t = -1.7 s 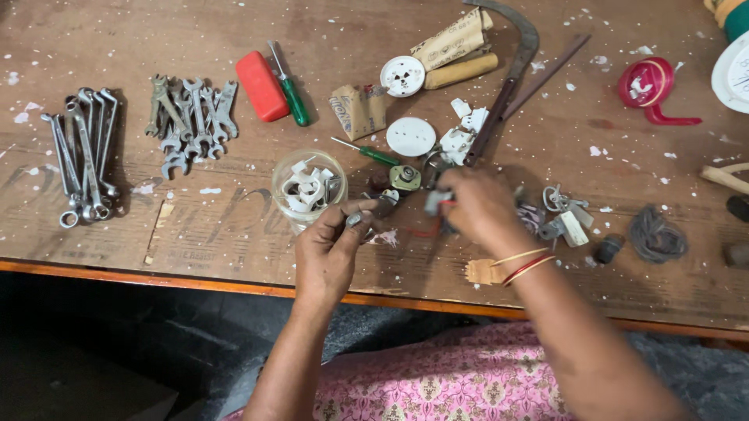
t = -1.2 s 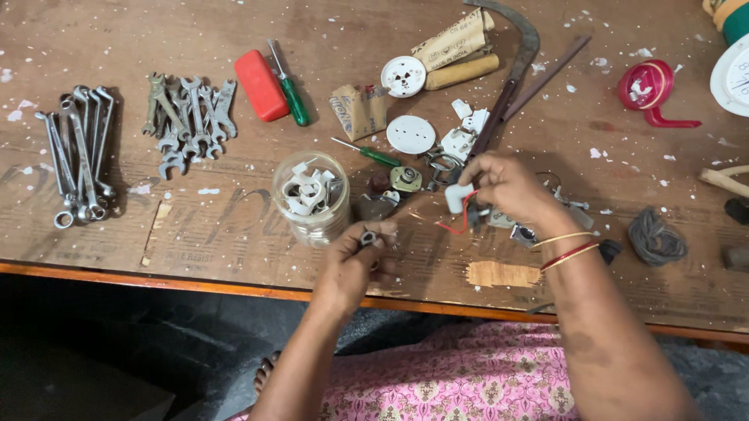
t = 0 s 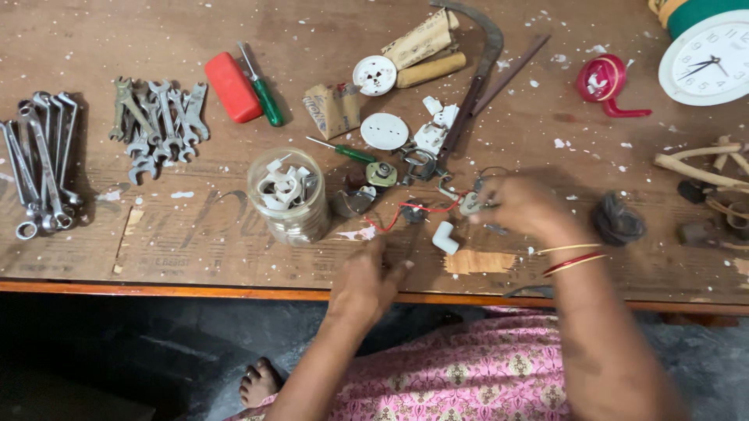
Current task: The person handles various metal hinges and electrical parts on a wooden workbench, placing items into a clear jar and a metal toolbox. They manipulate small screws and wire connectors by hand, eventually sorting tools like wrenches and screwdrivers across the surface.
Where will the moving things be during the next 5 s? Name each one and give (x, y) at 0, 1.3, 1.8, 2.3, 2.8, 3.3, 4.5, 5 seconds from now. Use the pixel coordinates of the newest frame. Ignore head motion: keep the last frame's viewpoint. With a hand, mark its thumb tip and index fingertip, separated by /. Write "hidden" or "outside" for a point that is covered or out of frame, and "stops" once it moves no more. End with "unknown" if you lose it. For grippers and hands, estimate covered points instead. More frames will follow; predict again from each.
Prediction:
white plastic socket cover: (429, 138) (433, 179) (432, 194) (388, 233) (441, 187) stops
small metal bolt with nut: hidden hidden hidden hidden (357, 242) (374, 234) (372, 227) (329, 172)
grey metal latch plate: (470, 205) (425, 233) stops
left hand: (407, 263)/(386, 245) (391, 277)/(378, 262) (389, 260)/(383, 241) (375, 236)/(369, 226) (339, 236)/(351, 204) (358, 245)/(355, 213) (358, 246)/(357, 229) (383, 258)/(384, 240)
right hand: (476, 222)/(484, 204) (436, 202)/(438, 159) (451, 178)/(422, 163) (398, 241)/(383, 219) (439, 201)/(450, 165) (383, 226)/(381, 221) (371, 244)/(366, 215) (330, 190)/(322, 153)

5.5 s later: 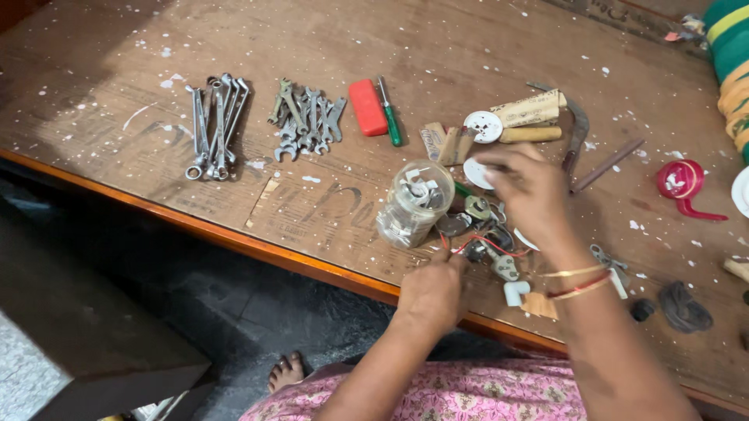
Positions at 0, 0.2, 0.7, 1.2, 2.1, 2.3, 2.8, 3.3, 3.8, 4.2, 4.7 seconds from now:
white plastic socket cover: (525, 239) (525, 239) (529, 230) (518, 220) (526, 215) stops
metal ring with keys: (604, 257) (604, 257) (604, 257) (604, 257) (600, 254) (599, 254) (551, 231) (554, 211) (468, 229) (465, 226) (474, 241)
left hand: (466, 285)/(459, 271) (456, 278)/(448, 257) (447, 283)/(444, 240) (450, 279)/(441, 232) (456, 288)/(455, 242) (458, 291)/(456, 247) (459, 290)/(458, 251) (464, 272)/(461, 247) (452, 254)/(452, 234) (441, 250)/(446, 232) (457, 269)/(452, 247)
right hand: (486, 176)/(479, 157) (526, 210)/(526, 196) (526, 239)/(530, 218) (499, 249)/(494, 234) (571, 245)/(588, 230) (593, 271)/(605, 258) (538, 247)/(544, 236) (553, 215)/(543, 205) (491, 233)/(469, 224) (482, 252)/(468, 219) (466, 251)/(460, 240)

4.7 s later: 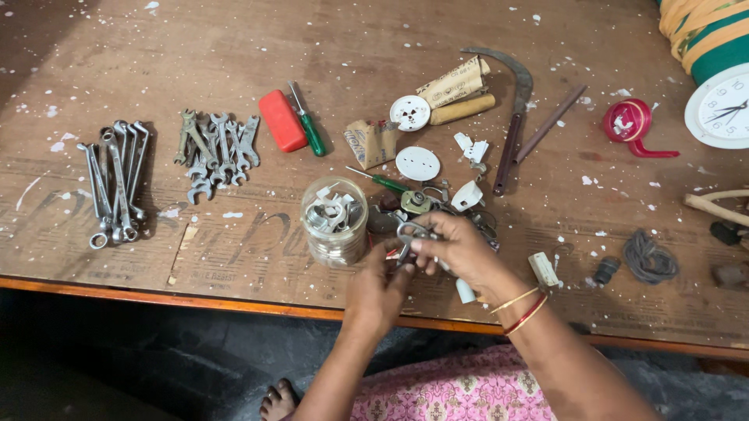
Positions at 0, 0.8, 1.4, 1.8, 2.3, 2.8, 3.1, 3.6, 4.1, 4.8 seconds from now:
metal ring with keys: (412, 237) (396, 159) hidden hidden hidden hidden hidden hidden hidden hidden
small green screwdriver: (382, 179) (382, 179) (354, 134) (336, 105) (310, 103) stops
folded brown sandpaper piece: (372, 143) (372, 143) (372, 143) (372, 143) (372, 143) (377, 124) (382, 72) (242, 177) (241, 171) (230, 172)
rolled tan sandpaper with lettering: (453, 83) (453, 83) (453, 83) (453, 83) (453, 83) (453, 83) (453, 83) (453, 83) (442, 83) (472, 35)
wooden tool handle: (462, 110) (462, 110) (462, 110) (462, 110) (462, 110) (462, 110) (462, 110) (462, 110) (459, 115) (447, 119)
left hand: (407, 266)/(401, 243) (407, 273)/(398, 255) (395, 261)/(390, 245) (333, 228)/(323, 211) (302, 216)/(291, 204) (293, 217)/(280, 202) (281, 209)/(262, 188) (239, 205)/(236, 196) (235, 205)/(235, 197) (233, 199)/(201, 184)
right hand: (414, 245)/(408, 234) (401, 160)/(397, 162) (401, 182)/(402, 173) (338, 114)/(347, 109) (332, 91)/(342, 88) (391, 132)/(394, 121) (410, 90)/(407, 74) (433, 58)/(446, 43) (451, 87)/(459, 77) (495, 32)/(513, 11)

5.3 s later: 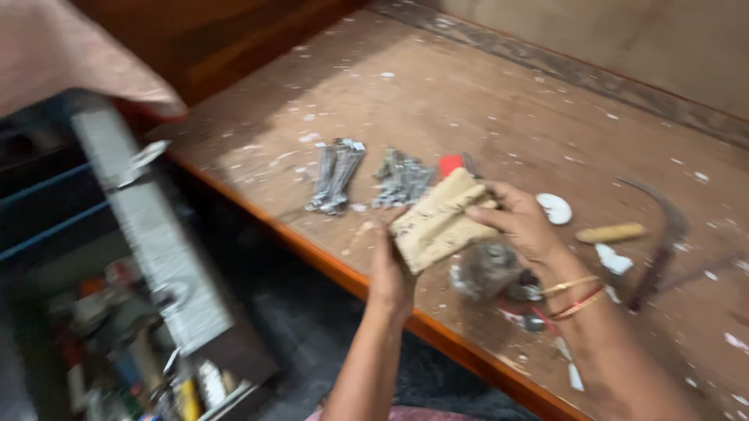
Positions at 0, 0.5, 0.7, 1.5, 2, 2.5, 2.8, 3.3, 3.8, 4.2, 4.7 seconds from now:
folded brown sandpaper piece: (401, 232) (283, 262) (224, 327) (163, 393) (109, 353) (164, 355) stops
rolled tan sandpaper with lettering: (442, 220) (301, 298) (247, 359) (194, 395) (136, 353) (181, 356) (190, 363) stops
flat white round cover plate: (569, 237) (569, 237) (569, 237) (569, 237) (569, 237) (569, 237) (569, 237) (569, 237) (569, 237) (569, 237) (617, 250)
left hand: (389, 221)/(411, 203) (311, 305)/(290, 263) (264, 368)/(245, 328) (230, 402)/(230, 381) (158, 361)/(151, 368) (188, 377)/(181, 382) (183, 366)/(162, 366) (255, 403)/(249, 391) (650, 344)/(668, 300) (624, 297)/(622, 272) (596, 263)/(589, 241)
right hand: (472, 211)/(465, 189) (344, 270)/(336, 236) (317, 320)/(322, 268) (227, 391)/(228, 366) (225, 361)/(239, 314) (213, 374)/(220, 326) (208, 404)/(207, 369) (222, 394)/(213, 379) outside (662, 331)/(680, 316) (648, 325)/(661, 305)

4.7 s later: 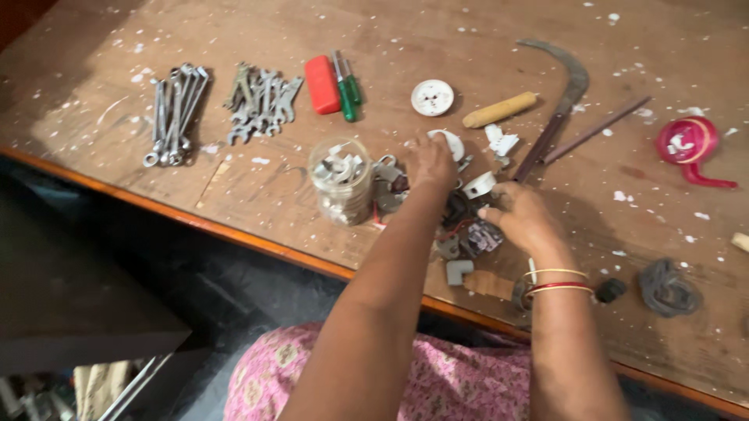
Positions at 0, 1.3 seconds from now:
flat white round cover plate: (447, 145) (357, 72)
left hand: (445, 162)/(436, 141) (390, 225)/(393, 199)
right hand: (482, 213)/(498, 189) (445, 99)/(453, 80)

